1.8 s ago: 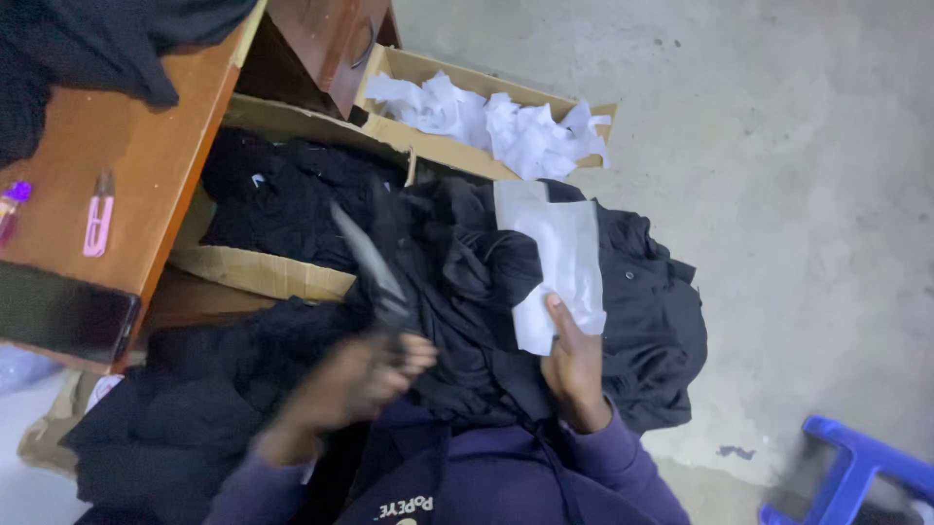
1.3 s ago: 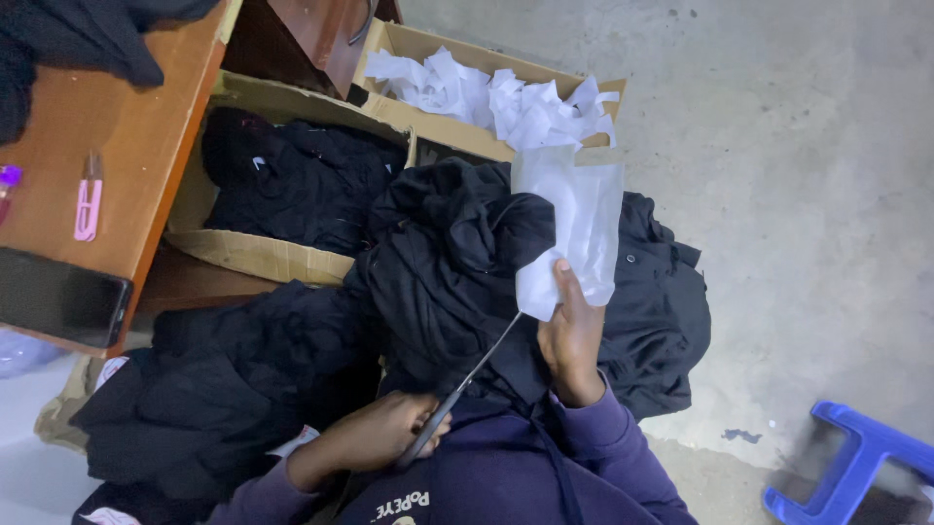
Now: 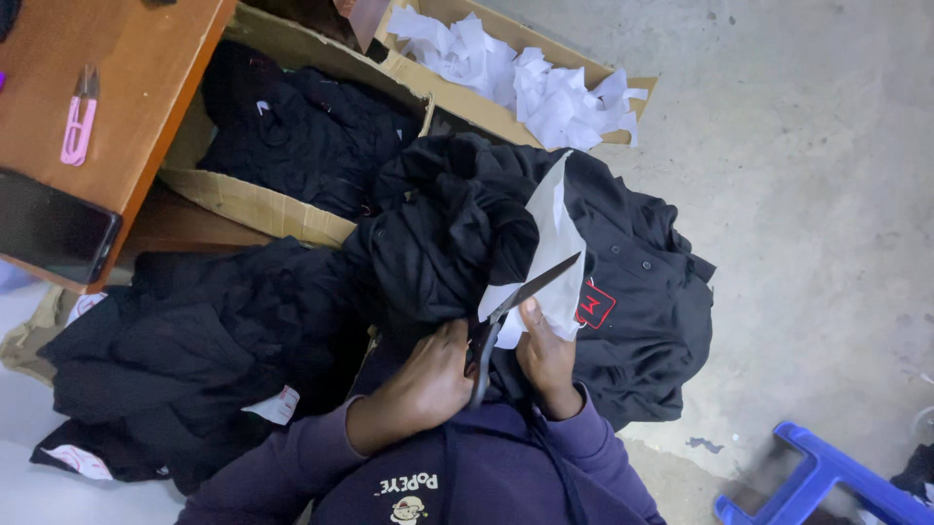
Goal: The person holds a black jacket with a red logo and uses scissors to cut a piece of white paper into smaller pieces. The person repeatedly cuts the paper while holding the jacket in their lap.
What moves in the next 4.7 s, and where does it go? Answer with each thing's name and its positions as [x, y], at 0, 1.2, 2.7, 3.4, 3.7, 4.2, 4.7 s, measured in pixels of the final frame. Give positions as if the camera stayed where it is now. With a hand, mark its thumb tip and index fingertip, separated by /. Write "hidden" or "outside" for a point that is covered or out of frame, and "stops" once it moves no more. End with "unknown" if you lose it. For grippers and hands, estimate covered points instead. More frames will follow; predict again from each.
large black-handled scissors: [496, 316] [454, 305] [451, 320] [437, 338] [450, 337] [477, 331] [481, 334]
black shirt with red logo: [445, 255] [449, 250] [472, 239] [474, 241] [486, 243] stops
white backing paper: [552, 255] [562, 272] [559, 302] [576, 315] [587, 306] [575, 307] [575, 319]
left hand: [477, 377]/[468, 354] [389, 331]/[388, 316] [409, 368]/[401, 357] [408, 382]/[406, 370] [415, 379]/[410, 371] [435, 374]/[430, 367] [437, 376]/[429, 369]
right hand: [530, 308]/[550, 271] [611, 292]/[562, 258] [546, 324]/[541, 301] [558, 318]/[568, 303] [561, 326]/[577, 292] [544, 339]/[553, 318] [551, 334]/[555, 321]

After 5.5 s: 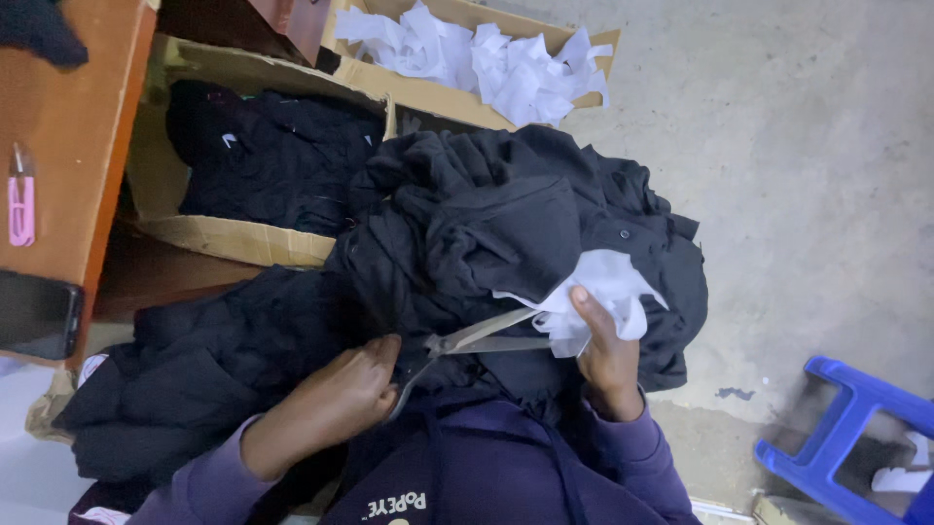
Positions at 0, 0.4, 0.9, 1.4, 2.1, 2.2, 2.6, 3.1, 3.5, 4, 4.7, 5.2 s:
large black-handled scissors: [436, 346] [457, 351] [466, 347] [444, 348] [426, 358] [420, 356] [431, 347] [444, 330] [477, 199] [86, 488] [475, 180] [438, 186]
black shirt with red logo: [474, 248] [454, 257] [455, 256] [453, 257] [419, 264] [420, 264] [431, 257] [431, 247] [405, 238] [220, 398] [251, 363] [251, 363]
white backing paper: [598, 299] [564, 309] [555, 326] [569, 323] [515, 327] [516, 326] [514, 330] [503, 336] [517, 318] [545, 310] [557, 19] [508, 34]
left hand: [390, 394]/[399, 374] [417, 406]/[422, 377] [428, 400]/[427, 384] [391, 390]/[400, 342] [394, 422]/[397, 382] [391, 419]/[393, 401] [400, 409]/[389, 399] [412, 385]/[407, 386] [471, 248]/[451, 212] outside/[105, 515] [511, 229]/[510, 232] [481, 234]/[481, 228]
right hand: [577, 295]/[571, 310] [535, 344]/[538, 312] [527, 346]/[543, 305] [553, 321]/[546, 296] [503, 330]/[509, 281] [500, 331]/[508, 284] [496, 337]/[511, 297] [475, 329]/[482, 284] [498, 315]/[485, 288] [534, 318]/[529, 303] [516, 4]/[511, 33] [481, 1]/[493, 24]

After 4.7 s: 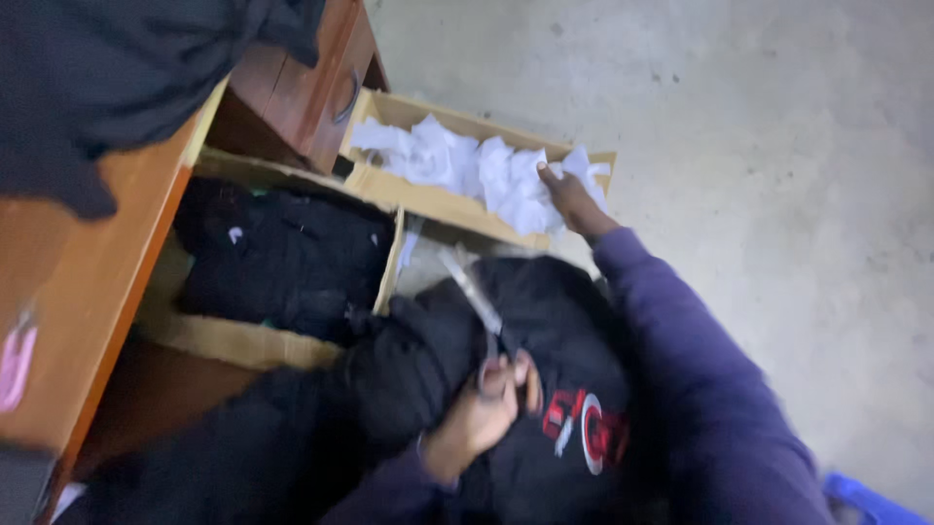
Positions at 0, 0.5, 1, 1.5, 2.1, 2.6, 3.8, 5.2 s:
large black-handled scissors: [493, 328] [451, 318] [437, 315] [504, 415] [385, 416] [481, 506] [459, 368] [419, 354]
white backing paper: [572, 175] [520, 167] hidden hidden hidden hidden hidden hidden
black shirt with red logo: [540, 386] [540, 386] [536, 388] [564, 406] [523, 418] [501, 395] [462, 401] [514, 442]
white backing paper: hidden hidden hidden hidden hidden hidden [650, 437] [548, 386]
left hand: [530, 383]/[529, 384] [496, 374]/[495, 365] [479, 386]/[474, 373] outside/[547, 470] outside/[484, 476] outside [526, 434]/[514, 407] [496, 411]/[469, 387]
right hand: [534, 162]/[527, 181] [496, 141]/[505, 154] [621, 351]/[650, 338] outside/[580, 514] [670, 474]/[706, 464] [514, 420]/[495, 415] [742, 481]/[731, 482] [589, 413]/[597, 437]

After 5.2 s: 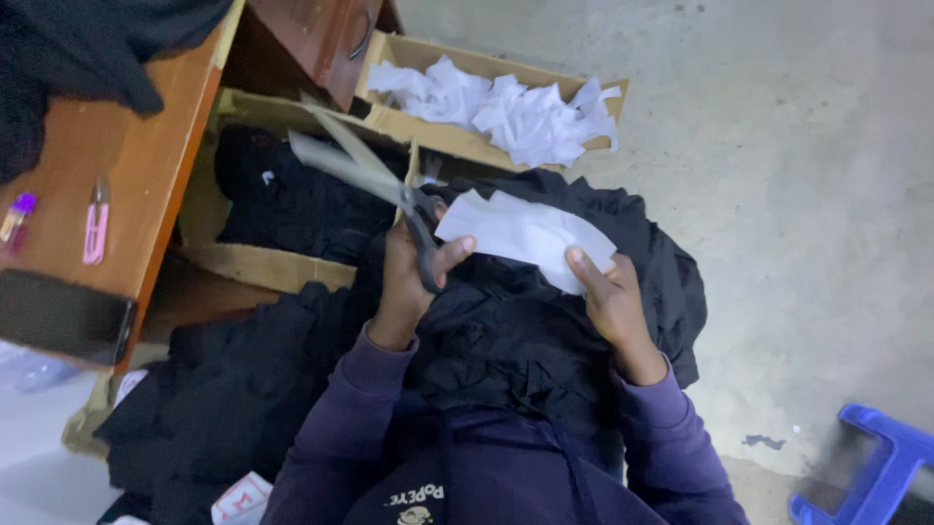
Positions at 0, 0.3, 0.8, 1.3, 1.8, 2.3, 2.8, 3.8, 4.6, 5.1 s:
large black-handled scissors: [410, 200] [468, 146] [450, 243] [443, 250] [476, 384] [485, 370] [503, 340] [490, 336] [460, 365] [463, 372]
black shirt with red logo: [504, 306] [479, 283] [489, 260] [487, 259] [464, 260] [464, 259] [459, 263] [458, 262] [444, 269] [450, 263]
white backing paper: [525, 236] [548, 240] [601, 231] [593, 226] [594, 220] [588, 223] [585, 235] [581, 266] [572, 284] [578, 286]
left hand: [478, 251]/[454, 233] [510, 199]/[487, 181] [511, 308]/[491, 283] [486, 316]/[458, 297] [462, 444]/[457, 439] [481, 422]/[479, 412] [497, 396]/[486, 385] [462, 386]/[454, 371] [439, 421]/[431, 405] [446, 428]/[435, 408]
right hand: [565, 264]/[574, 289] [567, 287]/[560, 270] [616, 296]/[609, 267] [601, 283]/[589, 257] [607, 277]/[606, 244] [596, 286]/[601, 254] [579, 302]/[588, 267] [574, 318]/[573, 297] [567, 309]/[589, 272] [573, 325]/[586, 296]

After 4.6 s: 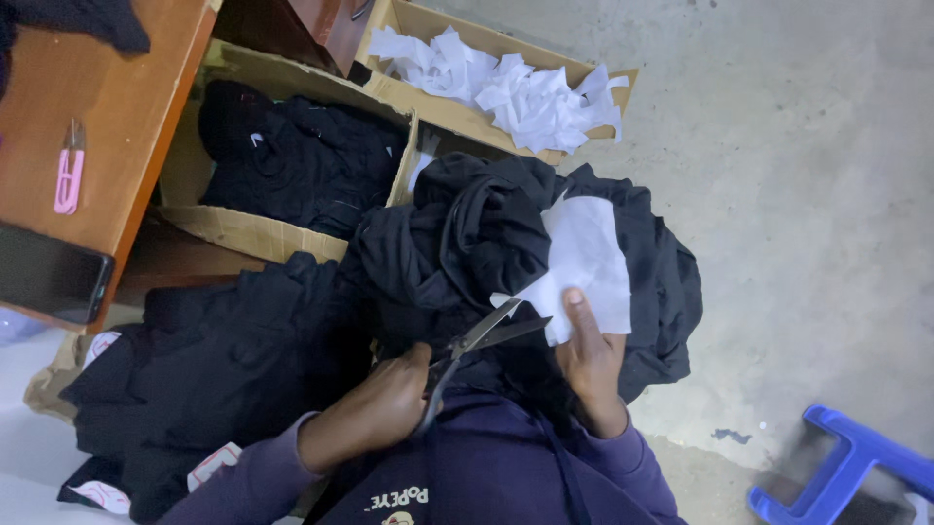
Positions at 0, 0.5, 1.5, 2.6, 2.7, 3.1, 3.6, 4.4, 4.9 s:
large black-handled scissors: [458, 347] [461, 354] [491, 334] [435, 344] [436, 356] [448, 350] [454, 348] [425, 358] [457, 359]
black shirt with red logo: [452, 248] [459, 242] [450, 250] [461, 242] [464, 244] [459, 250] [455, 247] [461, 251] [464, 264]
white backing paper: [584, 273] [590, 275] [571, 287] [580, 285] [573, 292] [547, 303] [526, 311] [567, 310] [566, 311]
left hand: [434, 402]/[426, 386] [441, 410]/[430, 389] [471, 394]/[459, 377] [398, 387]/[401, 373] [412, 404]/[405, 394] [414, 401]/[412, 391] [432, 405]/[421, 396] [377, 396]/[386, 386] [432, 401]/[424, 389]
right hand: [578, 298]/[601, 262] [582, 314]/[596, 286] [557, 334]/[568, 304] [567, 299]/[570, 295] [567, 310]/[577, 287] [532, 330]/[538, 305] [514, 346]/[530, 307] [552, 312]/[554, 324] [549, 332]/[557, 341]

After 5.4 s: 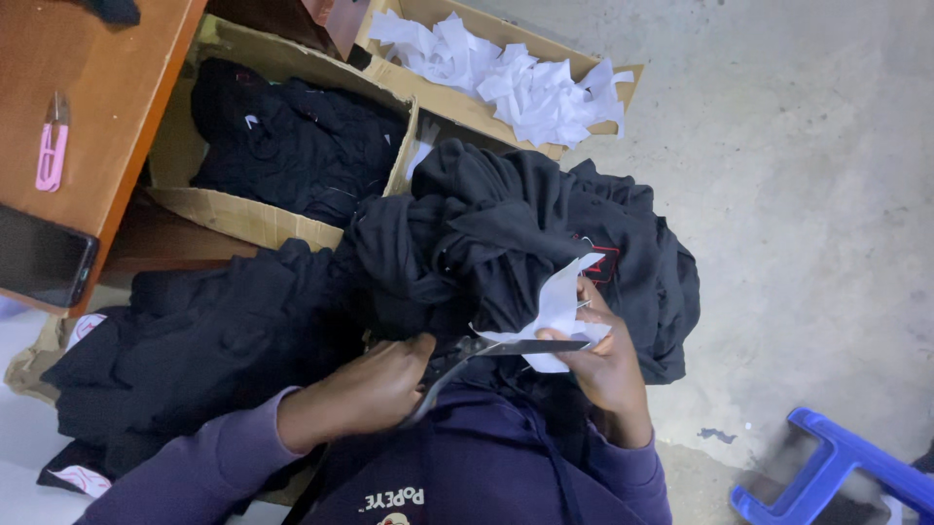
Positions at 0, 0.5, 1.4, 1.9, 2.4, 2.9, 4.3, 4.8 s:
large black-handled scissors: [470, 347] [476, 346] [573, 158] [546, 269] [504, 257] [482, 361] [488, 335] [454, 355]
black shirt with red logo: [467, 255] [467, 254] [484, 265] [481, 241] [481, 251] [513, 243] [487, 251] [495, 254]
white backing paper: [558, 314] [536, 327] [533, 256] [542, 322] [589, 307] [637, 305] [583, 331] [602, 342]
left hand: [437, 392]/[426, 378] [438, 394]/[429, 383] [554, 238]/[551, 211] [534, 320]/[541, 294] [517, 320]/[510, 310] [444, 417]/[440, 406] [436, 371]/[435, 357] [405, 399]/[409, 386]
right hand: [543, 342]/[548, 344] [532, 349]/[537, 332] [548, 317]/[538, 333] [558, 286]/[540, 300] [582, 303]/[583, 289] [624, 303]/[620, 339] [603, 342]/[577, 299] [615, 328]/[603, 348]

